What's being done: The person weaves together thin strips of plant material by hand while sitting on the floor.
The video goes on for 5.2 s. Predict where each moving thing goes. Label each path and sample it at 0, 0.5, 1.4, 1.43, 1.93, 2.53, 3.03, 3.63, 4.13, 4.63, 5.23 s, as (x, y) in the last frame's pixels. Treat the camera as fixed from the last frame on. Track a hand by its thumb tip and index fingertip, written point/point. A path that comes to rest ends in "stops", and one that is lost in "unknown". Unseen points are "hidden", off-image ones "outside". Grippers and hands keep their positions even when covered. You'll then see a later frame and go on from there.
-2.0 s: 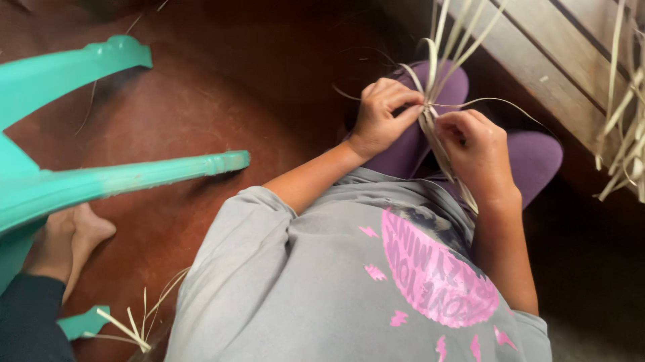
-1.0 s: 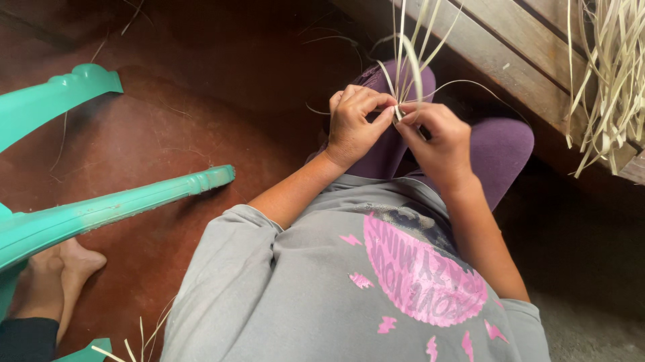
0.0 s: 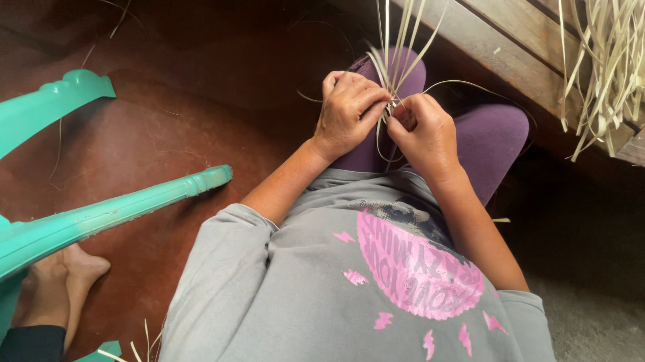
tied bundle of pale plant strips: (392, 103) (391, 106) (390, 104) (391, 105) (394, 107) (396, 103) (394, 105) (392, 103) (380, 105) stops
left hand: (388, 102)/(389, 99) (383, 101)/(384, 106) (389, 97)/(378, 110) (389, 97)/(378, 109) (386, 109)/(386, 111) (391, 109)/(389, 107) (388, 107)/(385, 101) (386, 104)/(388, 103) (371, 96)/(368, 95) (264, 73)/(246, 77) (368, 101)/(365, 103)
right hand: (391, 119)/(399, 114) (398, 115)/(402, 126) (407, 108)/(421, 117) (402, 115)/(415, 124) (448, 135)/(443, 135) (430, 93)/(439, 89) (402, 100)/(405, 99) (394, 99)/(396, 91) (384, 109)/(385, 103) stops

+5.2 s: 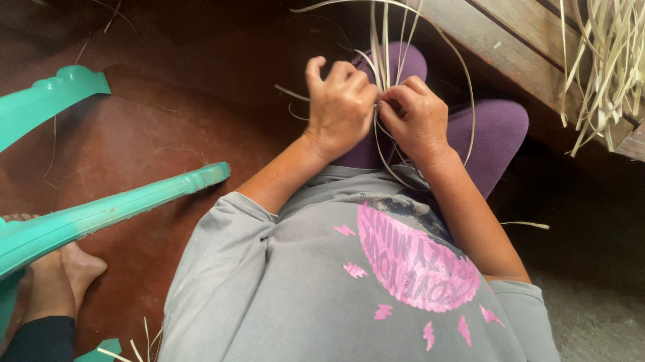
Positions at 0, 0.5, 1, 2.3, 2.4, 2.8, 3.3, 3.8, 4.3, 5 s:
tied bundle of pale plant strips: (379, 99) (381, 101) (383, 104) (382, 103) (383, 104) (390, 110) (395, 111) (393, 111) (396, 108) (395, 105)
left hand: (368, 95)/(365, 98) (74, 36)/(83, 32) (367, 86)/(367, 90) (289, 94)/(314, 74) (357, 103)/(360, 87) (385, 107)/(382, 105) (388, 108)/(388, 110) (387, 110)/(387, 107) (388, 108)/(390, 104) (387, 111)/(390, 111)
right hand: (384, 102)/(384, 101) (386, 103)/(383, 104) (383, 106)/(386, 105) (382, 108)/(385, 105) (383, 108)/(386, 100) (394, 119)/(401, 107) (395, 118)/(401, 112) (385, 135)/(388, 129) (399, 132)/(400, 127) (399, 82)/(399, 84)

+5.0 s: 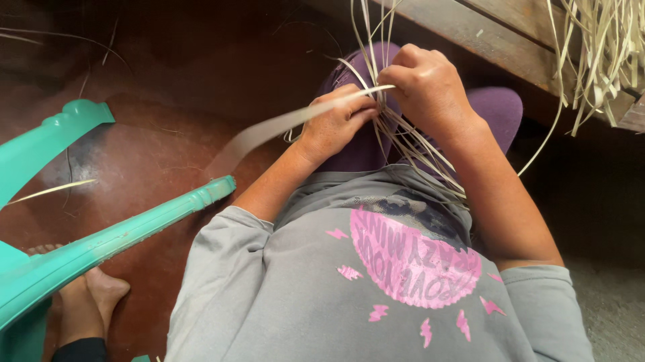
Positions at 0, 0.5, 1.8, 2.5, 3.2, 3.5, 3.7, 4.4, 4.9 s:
tied bundle of pale plant strips: (381, 105) (393, 98) (390, 111) (382, 114) (379, 105) (380, 109) (377, 106) (378, 110) (392, 126)
left hand: (374, 111)/(377, 111) (388, 97)/(384, 99) unknown
right hand: (382, 81)/(382, 83) (498, 51)/(504, 58) (391, 118)/(390, 135) (385, 117)/(388, 134) (380, 111)/(383, 128) (379, 129)/(383, 135) (449, 190)/(457, 182) (559, 127)/(560, 122) (528, 69)/(525, 78)

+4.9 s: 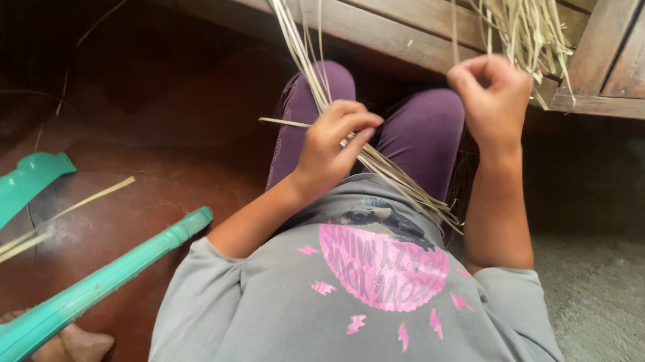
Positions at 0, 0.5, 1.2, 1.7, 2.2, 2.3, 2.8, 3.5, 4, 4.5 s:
tied bundle of pale plant strips: (341, 137) (344, 138) (334, 124) stops
single long pale plant strip: (455, 35) (396, 64) (432, 75) (339, 133) (386, 106) (425, 141) (380, 141) (376, 132) (364, 77) (370, 183)
left hand: (371, 126)/(377, 121) (378, 130)/(386, 126) (347, 176)/(340, 184) (188, 178)/(204, 199) (307, 133)/(306, 148) (347, 143)/(350, 144) (314, 133)/(322, 127) (306, 120)/(310, 125) (206, 118)/(222, 112) (351, 173)/(354, 171)
right hand: (460, 70)/(458, 78) (393, 144)/(381, 140) (363, 158)/(364, 157) (467, 95)/(461, 100) (608, 139)/(619, 112) (479, 142)/(469, 137) (394, 143)/(384, 145) (442, 148)/(430, 149) (467, 146)/(457, 144) (391, 191)/(387, 203)

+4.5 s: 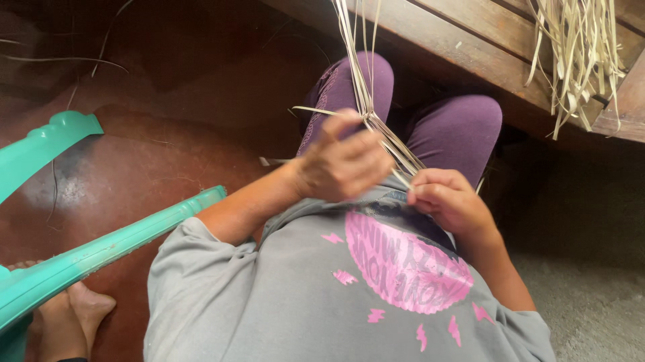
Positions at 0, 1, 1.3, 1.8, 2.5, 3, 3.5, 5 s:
single long pale plant strip: (399, 178) (414, 135) (430, 124) (422, 172) (395, 166) (378, 145) (391, 130) (380, 152)
left hand: (386, 165)/(388, 163) (313, 121)/(312, 127) (357, 141)/(358, 153) (396, 183)/(400, 189) (370, 169)/(379, 161) (356, 144)/(359, 137) (374, 130)/(376, 123) (392, 139)/(432, 157)
right hand: (417, 189)/(411, 200) (530, 152)/(522, 151) (537, 145)/(533, 136) (464, 165)/(456, 161) (420, 168)/(412, 159) (451, 149)/(440, 152) (512, 149)/(508, 128) (388, 151)/(395, 164)

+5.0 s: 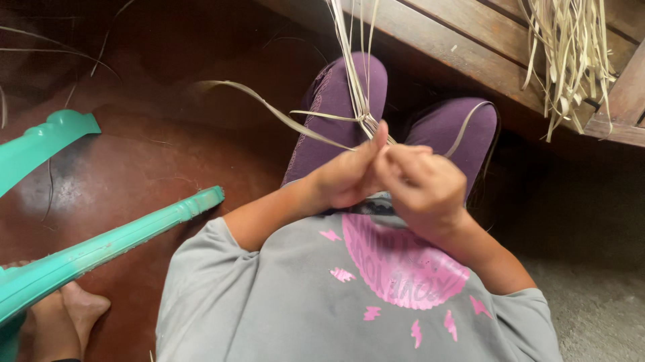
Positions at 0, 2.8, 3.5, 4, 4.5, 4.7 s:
single long pale plant strip: (378, 153) (343, 126) (347, 113) (399, 172) (398, 113) (453, 173)
left hand: (390, 140)/(429, 158) (389, 173)/(409, 163) (35, 59)/(39, 42) (370, 174)/(375, 174) (338, 142)/(340, 153) (393, 181)/(392, 191)
right hand: (386, 152)/(392, 165) (408, 168)/(409, 169) (451, 170)/(454, 172) (433, 163)/(428, 164) (534, 137)/(533, 164) (407, 184)/(399, 179)

